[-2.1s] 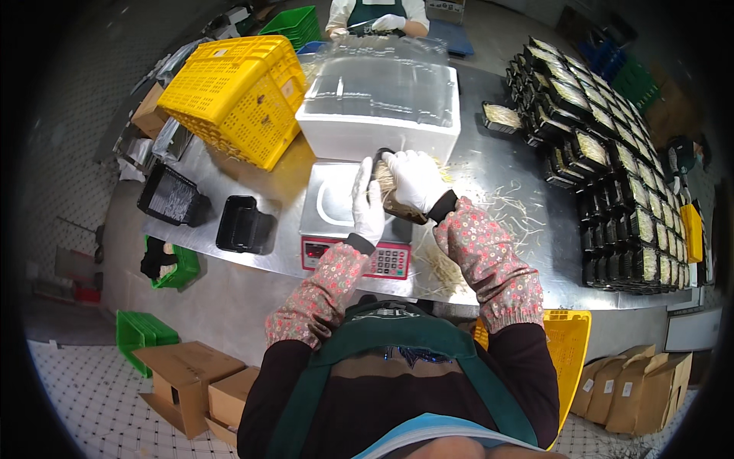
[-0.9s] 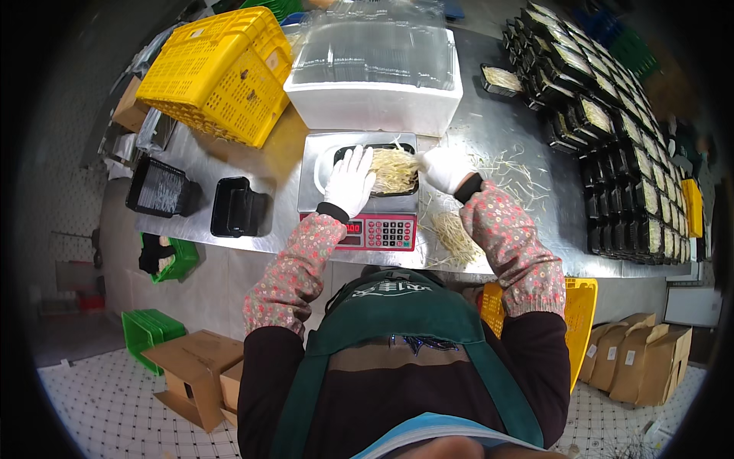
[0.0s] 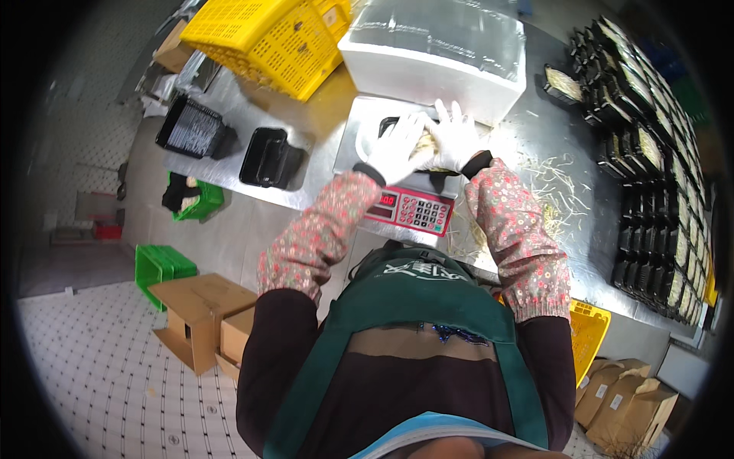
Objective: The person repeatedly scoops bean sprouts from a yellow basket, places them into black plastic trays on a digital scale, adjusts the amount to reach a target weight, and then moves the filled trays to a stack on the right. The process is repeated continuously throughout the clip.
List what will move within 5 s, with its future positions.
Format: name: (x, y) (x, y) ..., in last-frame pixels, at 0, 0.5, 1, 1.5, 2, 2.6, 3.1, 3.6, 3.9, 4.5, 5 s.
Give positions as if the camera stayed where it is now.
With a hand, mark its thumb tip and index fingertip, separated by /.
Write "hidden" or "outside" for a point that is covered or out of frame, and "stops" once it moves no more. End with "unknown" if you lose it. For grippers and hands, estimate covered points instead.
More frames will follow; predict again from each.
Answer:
black plastic tray of bean sprouts: (417, 145) (420, 144) (426, 145) (424, 145) (422, 142) (371, 145) (419, 135) stops
left hand: (422, 149)/(418, 118) (425, 165)/(418, 126) (406, 163)/(404, 119) (384, 161)/(368, 111) (424, 153)/(426, 130) (381, 162)/(377, 124) (435, 167)/(428, 116) (365, 113)/(352, 77) (353, 122)/(340, 95) (353, 153)/(337, 133) (411, 139)/(408, 118)
right hand: (425, 166)/(427, 113) (479, 150)/(482, 148) (465, 166)/(474, 133) (510, 166)/(517, 156) (407, 146)/(435, 122) (420, 151)/(423, 123) (424, 143)/(427, 144) (520, 120)/(515, 121) (455, 143)/(443, 121) (476, 137)/(477, 109) (423, 146)/(422, 120)

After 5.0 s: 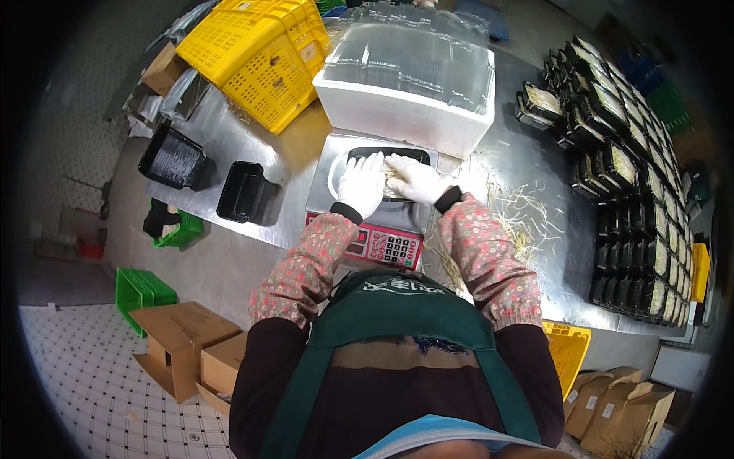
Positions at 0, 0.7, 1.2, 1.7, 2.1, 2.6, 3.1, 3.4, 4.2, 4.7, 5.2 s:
black plastic tray of bean sprouts: (389, 173) (396, 175) (387, 176) (389, 175) (389, 175) (389, 175) (389, 175) (389, 174) (385, 176) (385, 176) (402, 153)
clear plastic lid: hidden hidden hidden hidden (485, 80) (383, 153) (411, 105) (431, 108) (385, 174) (385, 174) (401, 152)
left hand: (382, 175)/(380, 155) (377, 163)/(375, 134) (400, 158)/(403, 135) (393, 146)/(387, 120) (357, 144)/(355, 124) (317, 128)/(331, 114) (362, 150)/(357, 138) (378, 163)/(384, 150) (354, 154)/(353, 145) (350, 156)/(349, 156) (358, 174)/(357, 169)
right hand: (393, 183)/(393, 157) (437, 204)/(450, 202) (417, 192)/(421, 192) (475, 93)/(499, 86) (493, 79)/(502, 74) (433, 166)/(416, 135) (458, 95)/(459, 77) (472, 112)/(475, 94) (418, 156)/(421, 154) (420, 152)/(419, 159) (440, 185)/(447, 181)

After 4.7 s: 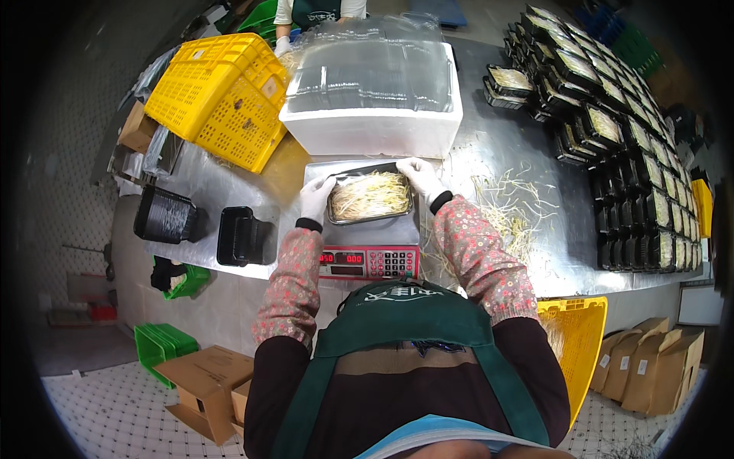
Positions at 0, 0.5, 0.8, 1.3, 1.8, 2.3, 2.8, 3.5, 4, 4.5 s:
black plastic tray of bean sprouts: (369, 195) (379, 172) (404, 172) (586, 117) (610, 122) stops
black plastic tray: (235, 235) (235, 235) (235, 235) (235, 235) (235, 235) (235, 235) (226, 234) (516, 223) (488, 196) (330, 193)
clear plastic lid: (369, 193) (381, 170) (409, 171) (593, 116) (614, 120) stops
left hand: (331, 182)/(331, 182) (341, 200)/(340, 195) (402, 187)/(403, 177) (446, 187)/(432, 163) (362, 186)/(358, 176) (218, 231)/(195, 239) (232, 248)/(226, 251) (491, 228)/(500, 224) (466, 216)/(470, 207) (323, 218)/(312, 201)
right hand: (398, 164)/(400, 171) (422, 194)/(429, 188) (437, 208)/(442, 213) (595, 127)/(597, 137) (622, 134)/(616, 139) (547, 239)/(546, 237) (528, 285)/(547, 284) (502, 341)/(537, 338) (511, 334)/(540, 334) (514, 324)/(543, 323)

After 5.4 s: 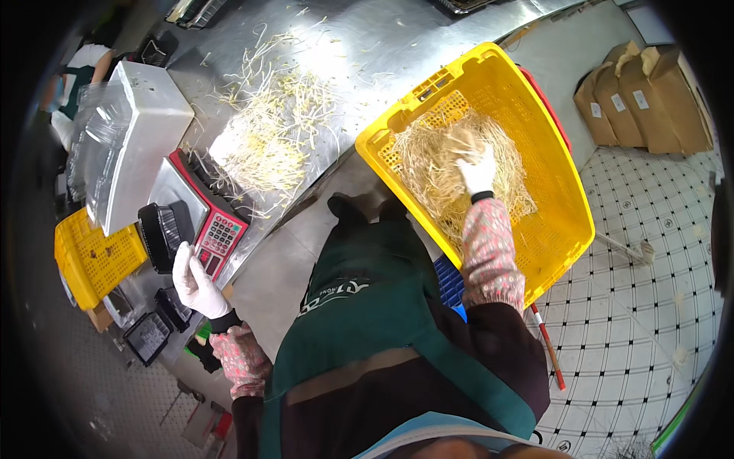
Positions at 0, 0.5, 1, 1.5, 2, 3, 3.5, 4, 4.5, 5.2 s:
large handful of bean sprouts: (468, 143) (538, 184) (275, 54) (244, 82) (248, 70) stops
bundle of bean sprouts: hidden hidden hidden hidden (275, 156) (275, 156) (266, 119) (238, 104) (275, 109) (263, 124)
left hand: (193, 259)/(186, 249) (201, 224)/(196, 214) (283, 232)/(279, 213) (259, 199)/(240, 182) (271, 171)/(256, 147) (284, 197)/(246, 146) (258, 136)/(249, 127) (255, 167)/(249, 136) (278, 136)/(248, 102) (269, 151)/(235, 127)
right hand: (458, 160)/(476, 145) (545, 186)/(569, 160) (256, 64)/(236, 33) (254, 66)/(239, 36) (299, 167)/(268, 130) (310, 157)/(266, 118) (284, 101)/(278, 93) (255, 103)/(259, 88) (304, 117)/(288, 85) (281, 105)/(267, 91)

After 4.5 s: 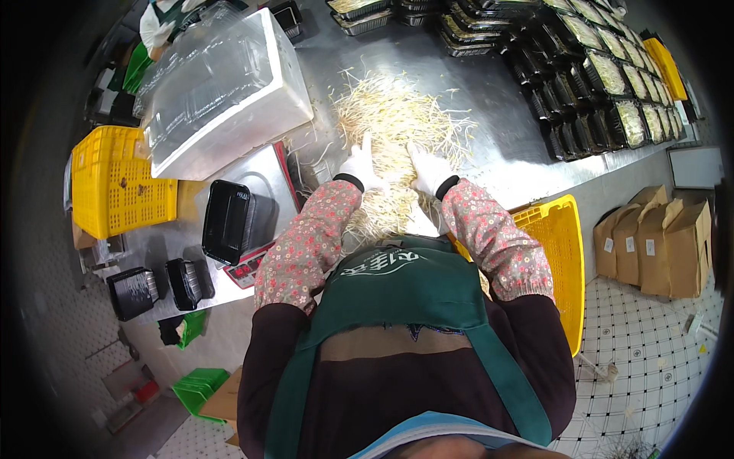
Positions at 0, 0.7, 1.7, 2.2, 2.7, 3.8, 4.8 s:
black plastic tray: (228, 221) (228, 221) (228, 221) (231, 216) (234, 200) (249, 207) (256, 201)
bundle of bean sprouts: (392, 163) (377, 171) (367, 165) (362, 164) (364, 148) (255, 203) (256, 201)
left hand: (385, 189)/(370, 142) (372, 198)/(349, 157) (356, 251)/(349, 237) (231, 259)/(229, 263) (208, 231)/(203, 233) (250, 212)/(234, 189) (200, 231)/(183, 218)
right hand: (413, 184)/(412, 148) (401, 164)/(392, 143) (381, 189)/(372, 139) (374, 182)/(356, 143) (379, 170)/(373, 129) (274, 210)/(243, 175) (375, 178)/(382, 163)

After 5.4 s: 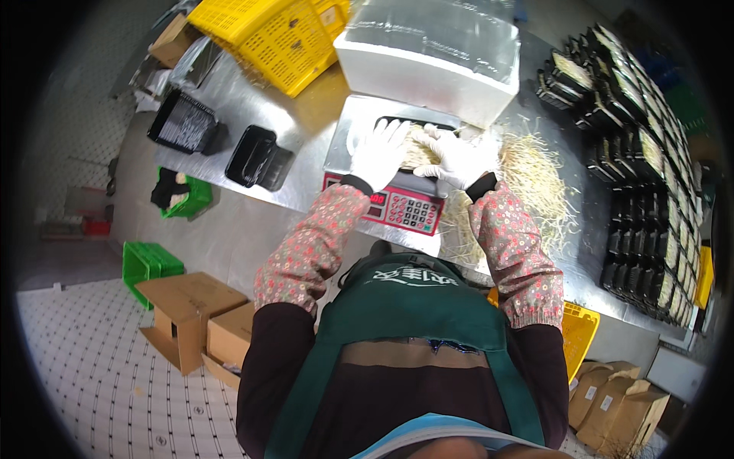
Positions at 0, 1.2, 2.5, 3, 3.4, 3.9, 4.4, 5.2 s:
clear plastic lid: hidden hidden hidden (505, 55) (488, 51) (397, 123) (414, 143) (403, 147)
bundle of bean sprouts: (415, 148) (424, 147) (417, 146) (429, 144) (413, 147) (413, 147) (415, 148) (403, 151)
left hand: (400, 150)/(405, 125) (427, 155)/(420, 125) (419, 156)/(423, 129) (429, 157)/(416, 112) (355, 144)/(349, 123) (342, 97)/(337, 76) (375, 130)/(373, 119) (367, 128)/(364, 118)
right hand: (419, 172)/(417, 135) (449, 150)/(453, 149) (406, 155)/(430, 130) (500, 59)/(520, 58) (514, 47)/(522, 51) (465, 138)/(445, 117) (449, 131)/(448, 121) (434, 121)/(438, 132)

